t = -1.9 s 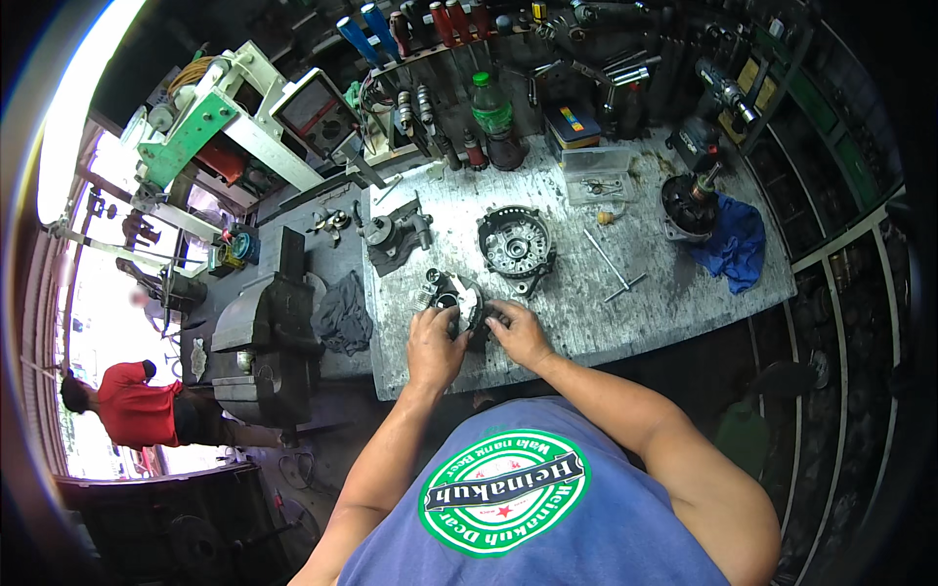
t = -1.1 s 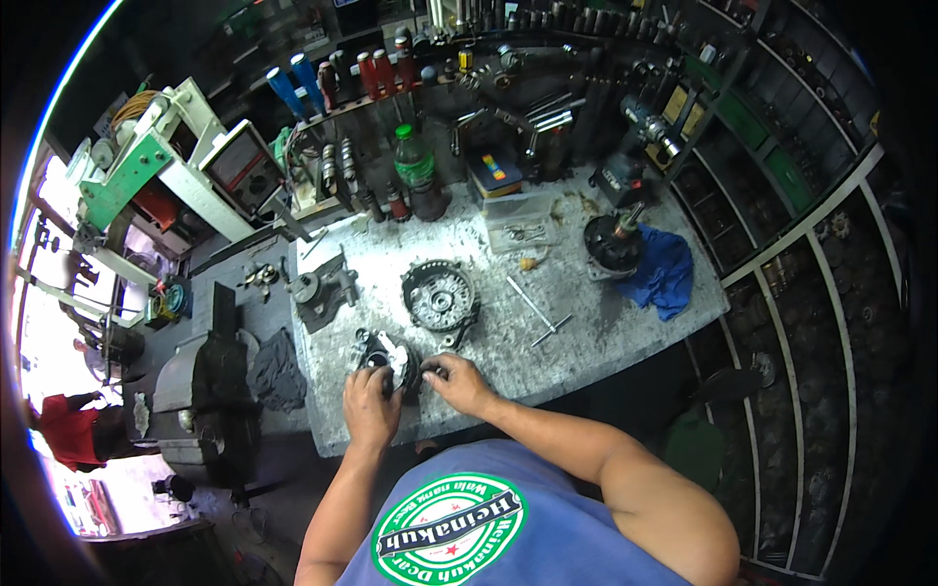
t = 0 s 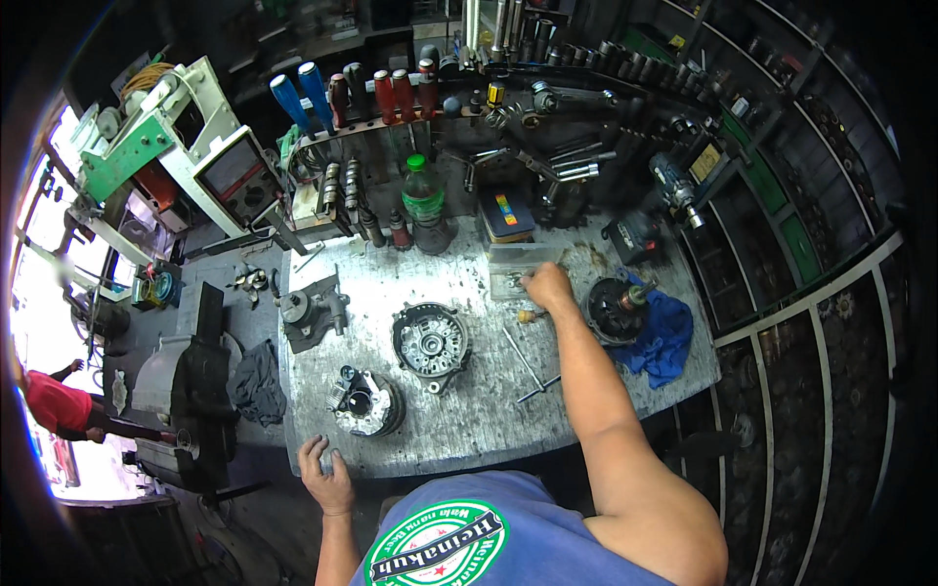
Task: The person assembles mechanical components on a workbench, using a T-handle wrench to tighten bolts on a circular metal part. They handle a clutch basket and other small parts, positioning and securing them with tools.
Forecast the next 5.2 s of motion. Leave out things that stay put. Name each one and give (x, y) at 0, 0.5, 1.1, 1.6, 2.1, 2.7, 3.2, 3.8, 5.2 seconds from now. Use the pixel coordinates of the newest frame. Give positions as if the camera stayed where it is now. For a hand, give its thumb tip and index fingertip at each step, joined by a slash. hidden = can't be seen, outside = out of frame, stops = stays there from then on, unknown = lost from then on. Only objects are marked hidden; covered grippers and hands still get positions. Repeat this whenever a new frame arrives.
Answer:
blue-handled screwdriver: (325, 117) (325, 117) (325, 117) (325, 117) (325, 117) (346, 102) (330, 52) (454, 456) (457, 455)
small metal screw: hidden hidden hidden hidden (348, 424) hidden hidden (383, 468) (394, 443)
left hand: (335, 455)/(326, 442) (328, 456)/(320, 444) (334, 470)/(325, 460) (338, 473)/(328, 463) (353, 431)/(342, 426) (305, 457)/(308, 454) (300, 467)/(301, 456) (381, 470)/(384, 462) (388, 442)/(392, 434)
right hand: (521, 281)/(530, 279) (513, 278)/(515, 270) (509, 279)/(508, 267) (497, 280)/(498, 276) (347, 421)/(348, 422) (332, 91)/(347, 64) (337, 4)/outside (480, 458)/(494, 433) (484, 472)/(477, 457)

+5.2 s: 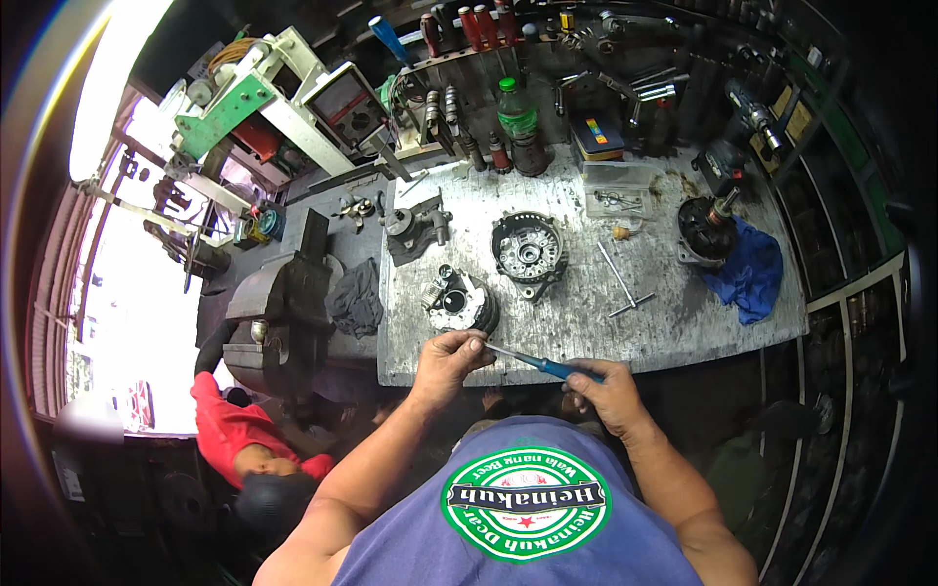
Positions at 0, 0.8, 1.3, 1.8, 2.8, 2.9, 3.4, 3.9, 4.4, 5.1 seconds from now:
blue-handled screwdriver: (544, 365) (530, 339) (530, 340) (530, 338) (530, 334) (530, 334) (530, 333) (537, 330) stops
small metal screw: (482, 343) (483, 312) (485, 313) (484, 314) (483, 312) (483, 311) (482, 312) (487, 313) (484, 312) hidden
left hand: (476, 339)/(482, 335) (476, 331)/(453, 306) (482, 319)/(458, 309) (481, 318)/(457, 311) (483, 320)/(459, 312) (483, 321)/(459, 311) (484, 323)/(460, 311) (485, 324)/(462, 311) (480, 321)/(460, 307) (487, 320)/(468, 296)
right hand: (568, 379)/(563, 367) (549, 359)/(551, 342) (548, 358)/(551, 340) (547, 356)/(550, 338) (548, 352)/(551, 334) (548, 353)/(550, 334) (544, 350)/(552, 336) (547, 341)/(559, 330) (550, 337)/(558, 326) (551, 334)/(567, 333)

